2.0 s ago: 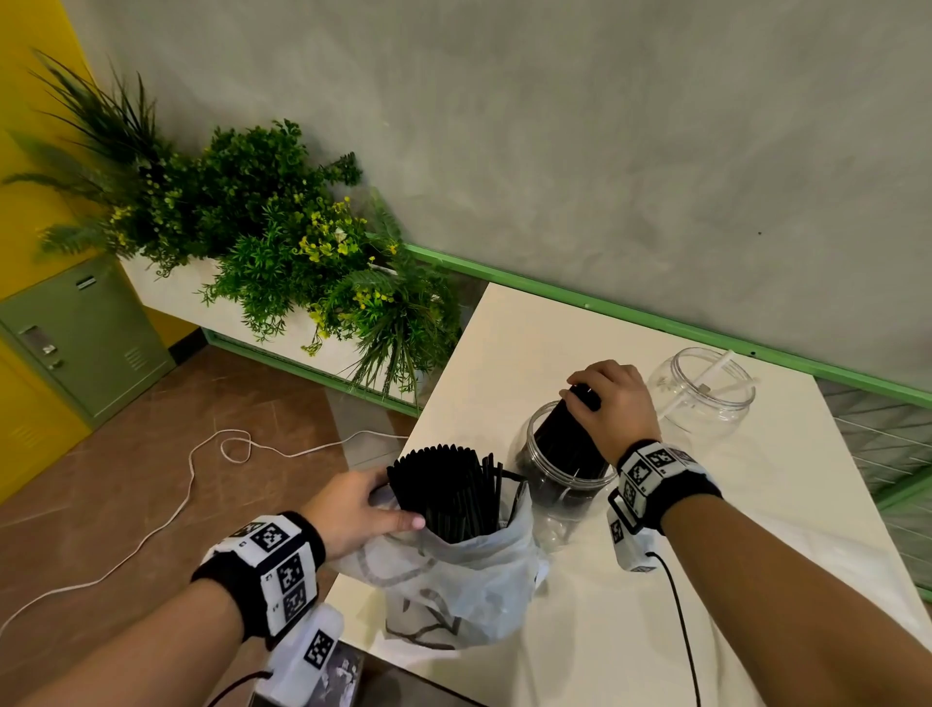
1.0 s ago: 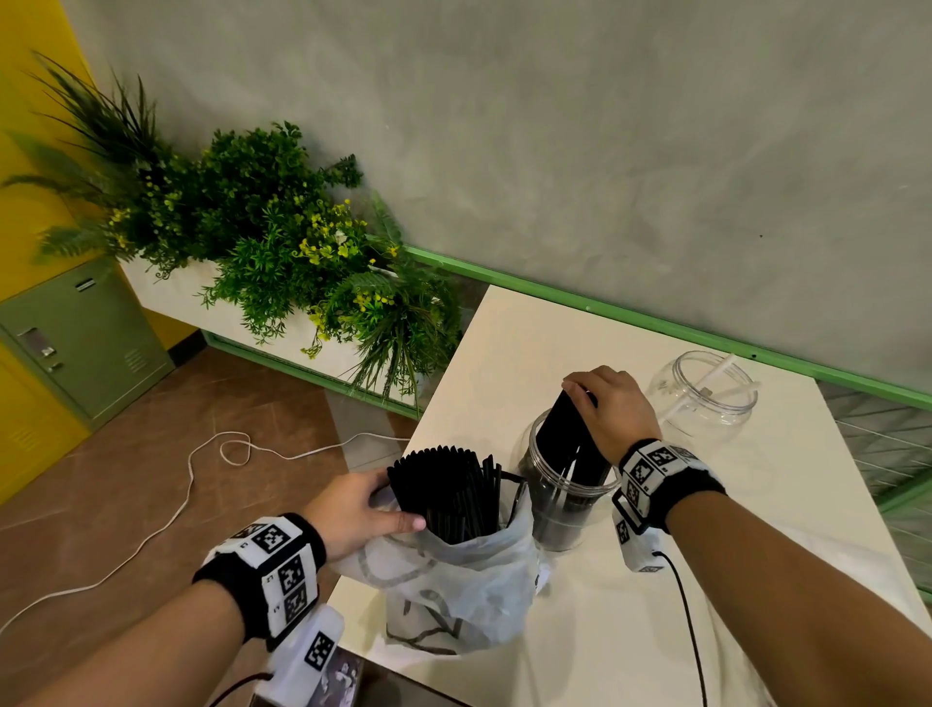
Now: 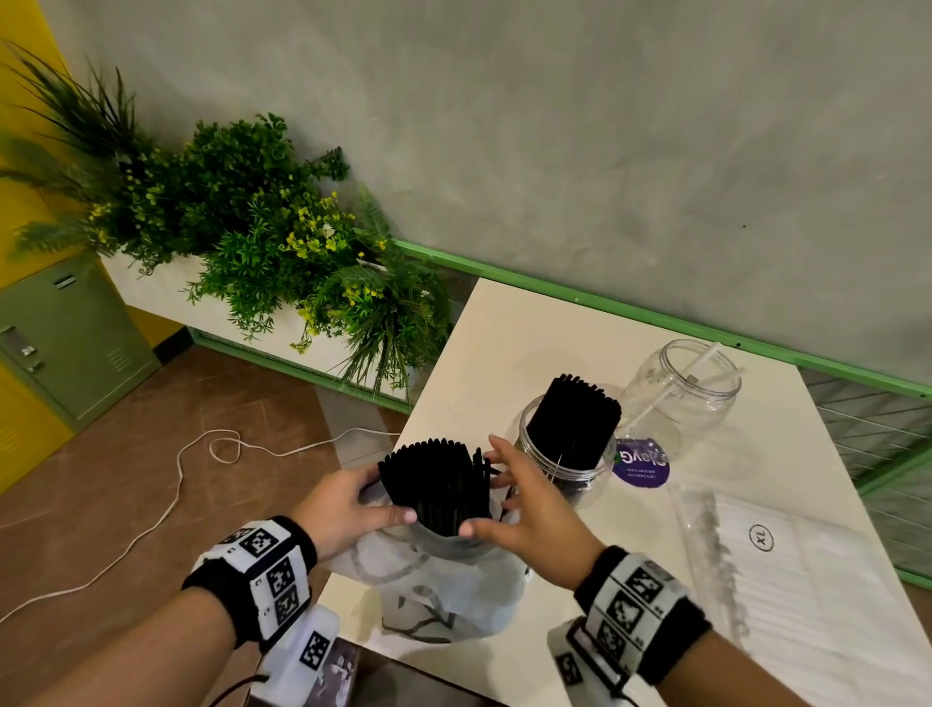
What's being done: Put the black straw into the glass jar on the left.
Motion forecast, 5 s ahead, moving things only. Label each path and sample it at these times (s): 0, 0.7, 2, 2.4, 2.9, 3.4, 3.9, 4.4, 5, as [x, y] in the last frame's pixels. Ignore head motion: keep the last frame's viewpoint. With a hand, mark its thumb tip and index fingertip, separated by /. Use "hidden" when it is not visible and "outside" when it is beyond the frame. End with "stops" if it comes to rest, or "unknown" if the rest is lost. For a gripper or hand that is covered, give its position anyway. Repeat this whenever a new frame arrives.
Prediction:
plastic bag of black straws: [444, 545] [437, 556] [457, 558] [456, 560] [457, 559] [463, 552] [455, 550] stops
bunch of black straws: hidden [494, 499] [541, 432] [585, 422] [652, 370] [602, 409] [566, 419] [593, 413] [598, 413]
left hand: [421, 516]/[414, 469] [423, 524]/[410, 478] [435, 520]/[421, 476] [428, 530]/[421, 479] [428, 526]/[420, 473] [447, 522]/[428, 467] [440, 519]/[420, 479] [431, 519]/[423, 473] [428, 518]/[421, 476]
right hand: [459, 529]/[483, 437] [445, 520]/[482, 508] [550, 359]/[566, 322] [613, 355]/[640, 317] [708, 324]/[766, 301] [632, 365]/[650, 341] [561, 398]/[571, 379] [588, 375]/[611, 368] [586, 396]/[594, 381]

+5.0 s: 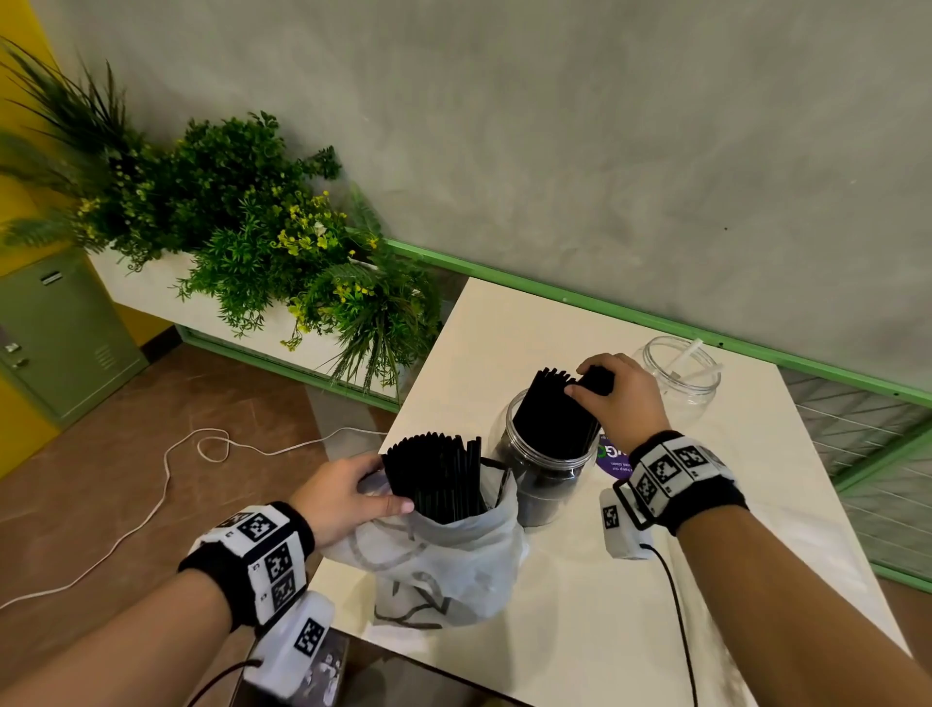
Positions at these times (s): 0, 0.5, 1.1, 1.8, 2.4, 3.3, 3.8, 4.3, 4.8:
right hand: [570, 388]/[578, 373] [581, 390]/[586, 369] [607, 401]/[598, 390] [541, 419]/[540, 398] [514, 433]/[518, 408] [556, 419]/[582, 362] [509, 396]/[521, 367] [543, 383]/[552, 365] [539, 376]/[545, 366]

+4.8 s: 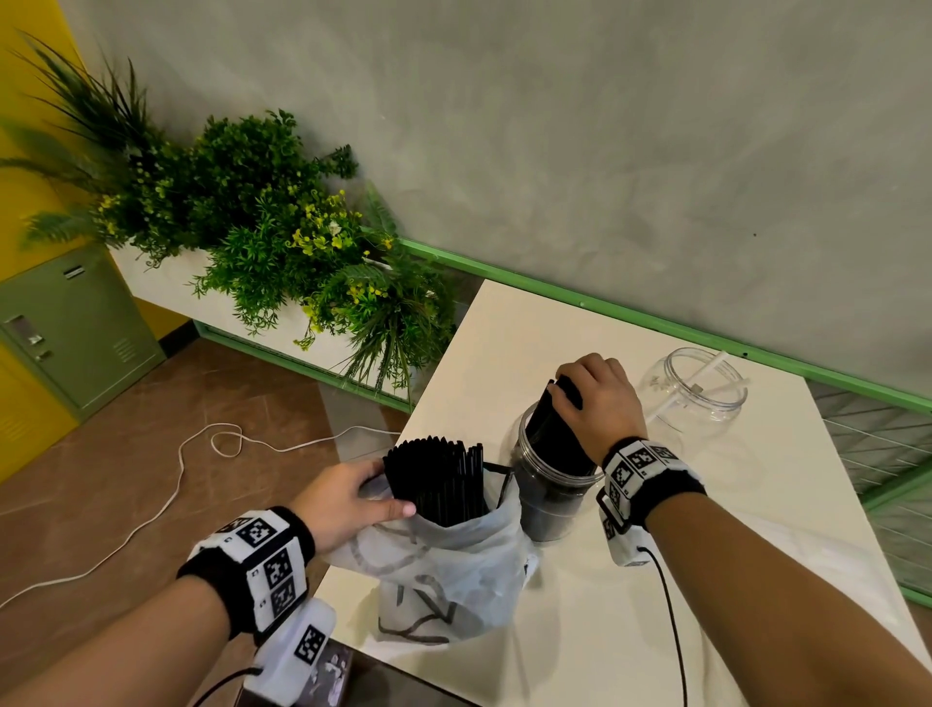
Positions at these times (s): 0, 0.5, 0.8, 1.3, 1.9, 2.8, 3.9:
bunch of black straws: hidden hidden hidden hidden hidden [495, 480] [512, 464]
right hand: [555, 389]/[562, 378] [565, 380]/[556, 376] [562, 377]/[555, 382] [567, 373]/[567, 362] [447, 517]/[481, 429] [454, 498]/[481, 458] [510, 422]/[511, 407]

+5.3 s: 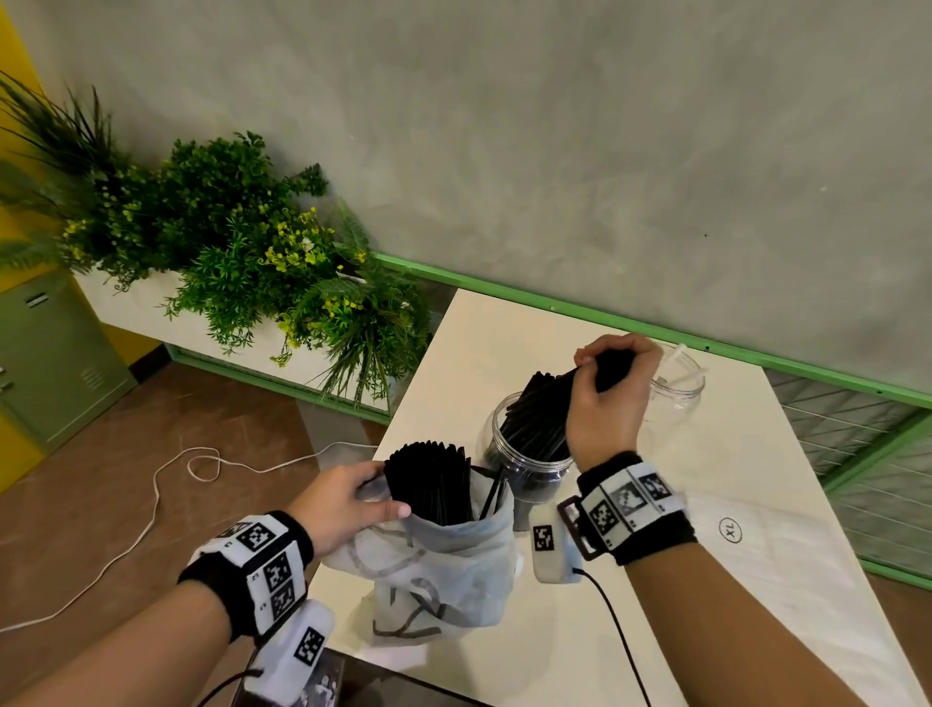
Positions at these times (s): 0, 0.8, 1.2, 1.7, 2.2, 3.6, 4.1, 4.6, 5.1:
bunch of black straws: [565, 399] [530, 416] [540, 425] hidden hidden hidden hidden hidden hidden
left hand: [420, 502]/[403, 477] [417, 499]/[403, 474] [406, 506]/[392, 483] [410, 510]/[402, 478] [404, 507]/[400, 475] [403, 513]/[396, 486] [408, 504]/[393, 485] [401, 505]/[396, 477] [401, 501]/[392, 481]
right hand: [592, 368]/[612, 345] [528, 397]/[539, 378] [554, 409]/[557, 399] [508, 441]/[479, 385] [525, 400]/[537, 408] [522, 423]/[532, 367] [511, 381]/[527, 379] [514, 372]/[508, 363] [535, 378]/[532, 370]

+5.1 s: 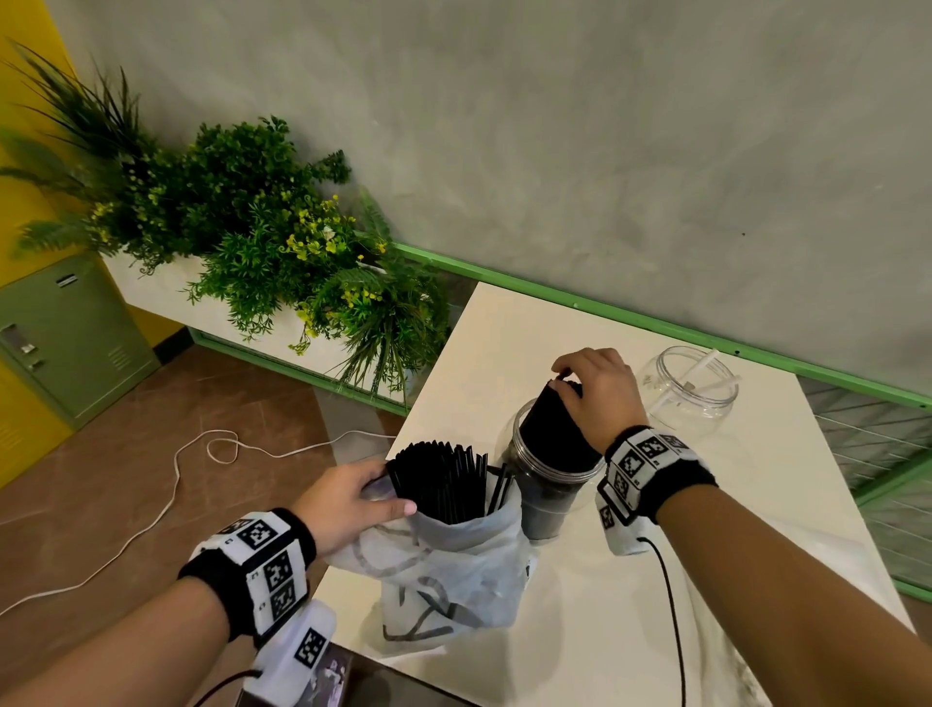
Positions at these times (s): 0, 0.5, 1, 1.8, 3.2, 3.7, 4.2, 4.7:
plastic bag of black straws: [449, 544] [450, 544] [450, 545] [449, 557] [447, 551] [445, 558] [445, 561] [451, 567]
bunch of black straws: hidden hidden hidden hidden hidden hidden [486, 509] [500, 493]
left hand: [417, 507]/[408, 482] [420, 507]/[411, 480] [421, 505]/[416, 476] [413, 509]/[413, 521] [415, 517]/[419, 515] [444, 559]/[440, 519] [445, 546]/[439, 509] [451, 548]/[445, 500]
right hand: [559, 381]/[556, 373] [537, 399]/[542, 358] [537, 389]/[547, 383] [464, 572]/[491, 518] [484, 543]/[491, 487] [448, 535]/[473, 470] [452, 522]/[468, 499] [467, 495]/[482, 489]

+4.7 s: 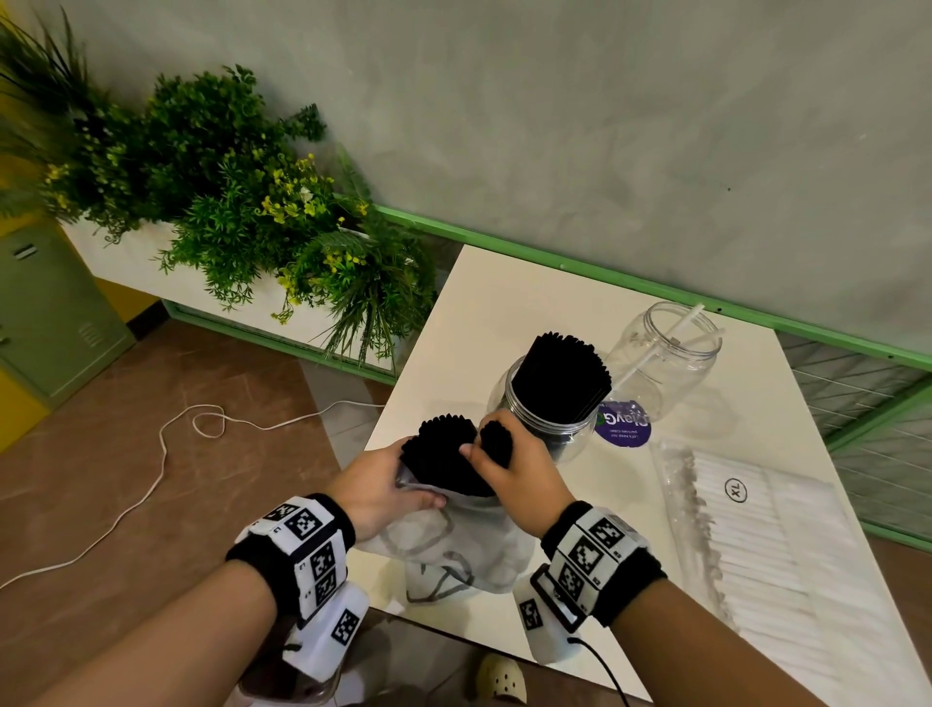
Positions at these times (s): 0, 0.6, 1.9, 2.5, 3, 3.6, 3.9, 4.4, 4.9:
bunch of black straws: [495, 445] [507, 428] [571, 364] [614, 343] [564, 372] [569, 381] [582, 379] [589, 384] hidden
left hand: [448, 499]/[441, 454] [448, 494]/[442, 439] [445, 483]/[437, 427] [439, 482]/[434, 425] [437, 485]/[430, 428] [440, 481]/[432, 423] stops
right hand: [463, 448]/[477, 441] [478, 422]/[490, 415] [587, 290]/[603, 263] [650, 296]/[665, 279] [562, 345]/[568, 339] [554, 351]/[560, 357] [560, 353]/[579, 350] [586, 362]/[606, 347] [537, 384]/[537, 344]

